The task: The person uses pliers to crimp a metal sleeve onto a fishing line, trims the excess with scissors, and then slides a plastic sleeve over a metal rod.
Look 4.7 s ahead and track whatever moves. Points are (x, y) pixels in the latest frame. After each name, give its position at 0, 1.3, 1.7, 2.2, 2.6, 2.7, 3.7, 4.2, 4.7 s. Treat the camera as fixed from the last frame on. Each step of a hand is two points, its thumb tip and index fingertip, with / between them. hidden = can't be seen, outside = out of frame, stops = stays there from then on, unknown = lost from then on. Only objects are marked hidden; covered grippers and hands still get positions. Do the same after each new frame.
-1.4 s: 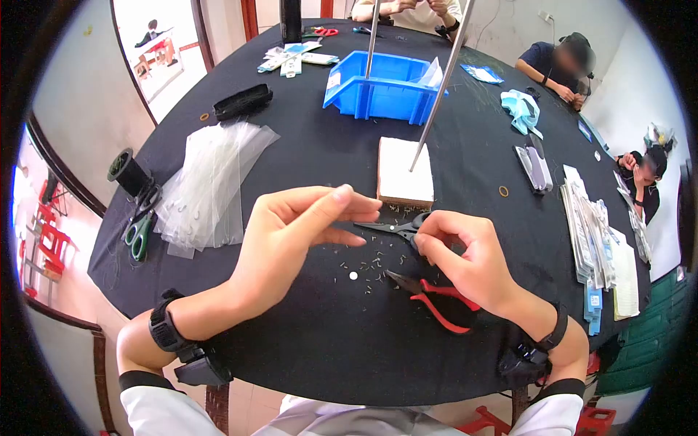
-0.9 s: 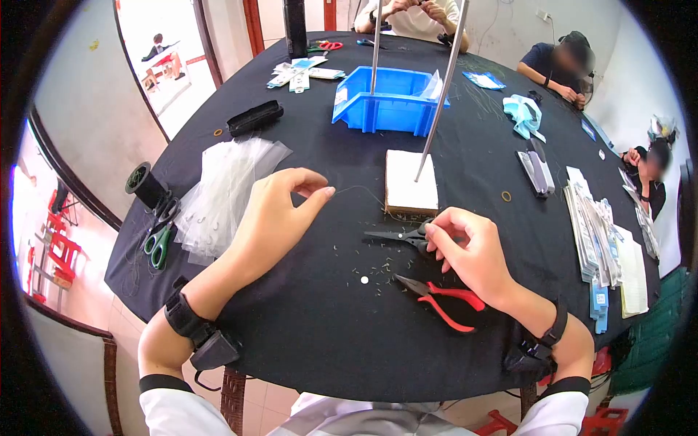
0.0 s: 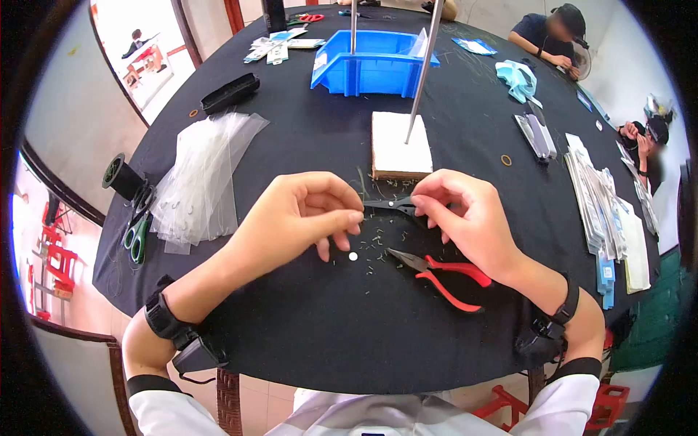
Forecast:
thin green fishing line with hooks: (365, 190) (370, 185) (367, 180) (365, 174) (371, 174) (370, 173) (371, 174) (383, 190) (382, 196)
left hand: (355, 213)/(352, 209) (355, 212)/(362, 203) (357, 215)/(363, 203) (354, 230)/(353, 216) (355, 226)/(355, 214) (355, 222)/(357, 211) (360, 225)/(359, 216) (380, 227)/(385, 217) (378, 225)/(379, 219)
right hand: (420, 201)/(420, 200) (414, 219)/(405, 215) (412, 220)/(408, 213) (425, 203)/(422, 195) (423, 205)/(419, 196) (422, 206)/(420, 196) (419, 211)/(416, 196) (408, 225)/(403, 204) (404, 228)/(404, 208)

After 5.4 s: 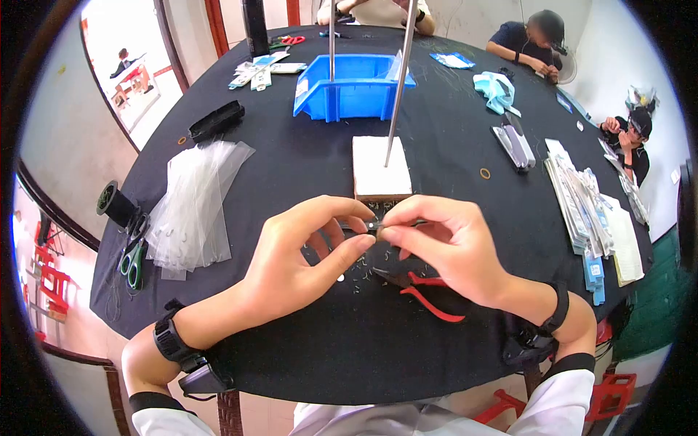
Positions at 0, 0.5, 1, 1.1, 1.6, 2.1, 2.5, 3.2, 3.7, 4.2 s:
thin green fishing line with hooks: (377, 216) (409, 133) (438, 51) (435, 52) (432, 56) (433, 65) (429, 60) (418, 62) (411, 101) (405, 106)
left hand: (357, 238)/(361, 219) (334, 215)/(344, 210) (334, 218)/(347, 216) (333, 218)/(347, 216) (333, 217)/(347, 215) (334, 217)/(347, 214) (362, 188)/(374, 187) (425, 88)/(433, 100) (426, 150)/(430, 162) (430, 198)/(433, 197)
right hand: (391, 234)/(383, 230) outside outside outside outside (437, 30)/(425, 37) (439, 64)/(429, 66) (444, 72)/(409, 88) (437, 132)/(427, 152) (429, 138)/(408, 153)

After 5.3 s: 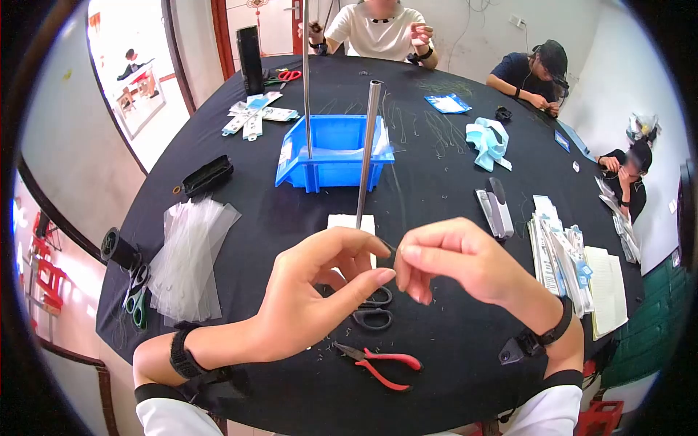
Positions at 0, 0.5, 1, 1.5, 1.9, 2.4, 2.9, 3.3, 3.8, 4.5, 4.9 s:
thin green fishing line with hooks: (389, 202) (389, 223) (401, 225) (387, 245) (383, 246) (406, 193) (397, 181) (397, 182) (397, 184) (371, 169) (366, 174)
left hand: (378, 275)/(378, 266) (384, 276)/(385, 269) (394, 288)/(401, 291) (391, 291)/(399, 296) (390, 286)/(401, 299) (393, 300)/(412, 278) (388, 305)/(408, 249) (394, 305)/(410, 255) (394, 306)/(410, 261) (373, 260)/(389, 226) (378, 80)/(383, 75)
right hand: (407, 246)/(404, 284) (412, 274)/(406, 277) (423, 183)/(411, 192) (400, 217)/(393, 217) (391, 225)/(379, 220) (417, 106)/(402, 100) (396, 94)/(385, 78) (398, 90)/(381, 74) (394, 102)/(379, 86) (376, 215)/(368, 229) (370, 221)/(363, 233)

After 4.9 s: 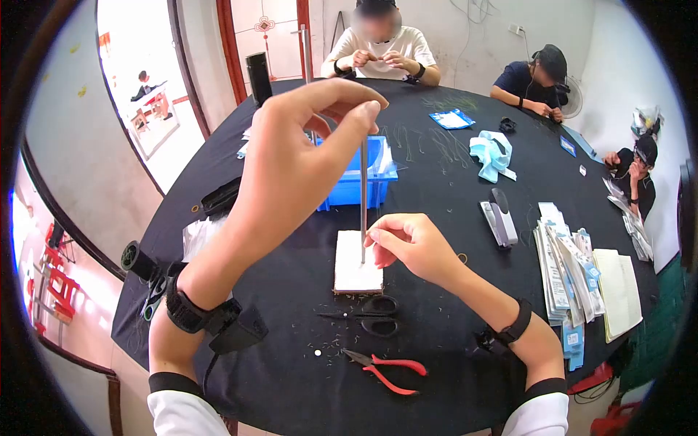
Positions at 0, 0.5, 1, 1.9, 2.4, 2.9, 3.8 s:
thin green fishing line with hooks: (369, 191) (365, 187) (365, 194) (376, 174) stops
clear plastic sleeve: hidden hidden (372, 185) (329, 179) (327, 102) (343, 91) (342, 89)
left hand: (365, 109)/(371, 102) (375, 145)/(366, 146) (377, 174)/(376, 179) (324, 177)/(328, 185) (327, 104)/(336, 115) (341, 85)/(344, 101) (350, 88)/(347, 105)
right hand: (373, 233)/(367, 245) (373, 234)/(370, 253) (377, 234)/(376, 237) (377, 223)/(364, 226) (372, 231)/(359, 233) stops

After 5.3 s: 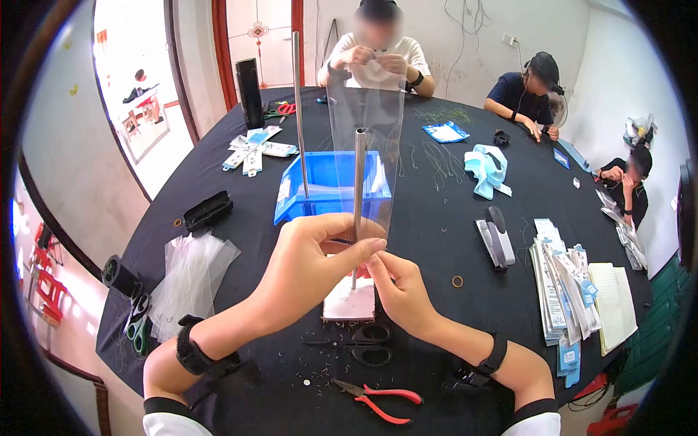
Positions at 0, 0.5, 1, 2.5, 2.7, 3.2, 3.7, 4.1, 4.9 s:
thin green fishing line with hooks: (369, 196) (365, 197) (373, 197) (386, 212) (386, 212) (392, 173) hidden hidden hidden
clear plastic sleeve: (364, 158) (358, 155) (365, 163) (371, 202) (368, 199) (370, 176) (368, 60) (242, 199) (186, 296)
left hand: (375, 243)/(376, 237) (370, 241)/(373, 240) (370, 247)/(373, 245) (373, 263)/(377, 263) (372, 262)/(377, 262) (378, 244)/(381, 246) (403, 117)/(403, 127) (310, 30)/(296, 27) (180, 301)/(176, 292)
right hand: (366, 258)/(352, 261) (367, 263)/(356, 267) (378, 281)/(383, 255) (383, 132)/(382, 128) (380, 131)/(379, 127) (380, 75)/(379, 76) unknown

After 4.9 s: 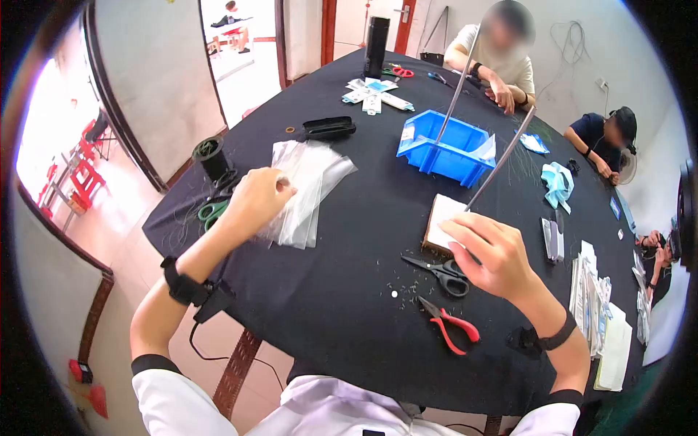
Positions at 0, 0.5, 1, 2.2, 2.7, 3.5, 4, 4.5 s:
left hand: (293, 190)/(289, 181) (440, 305)/(466, 288) (443, 296)/(464, 288) (446, 294)/(463, 291) (446, 265)/(465, 258) (446, 262)/(459, 254) (435, 225)/(427, 249) (429, 225)/(433, 247)
right hand: (455, 245)/(446, 226) (466, 257)/(469, 235) (471, 253)/(458, 242) (468, 261)/(457, 256) (470, 261)/(455, 257) (465, 284)/(460, 265) (471, 249)/(464, 252) (512, 198)/(515, 210)

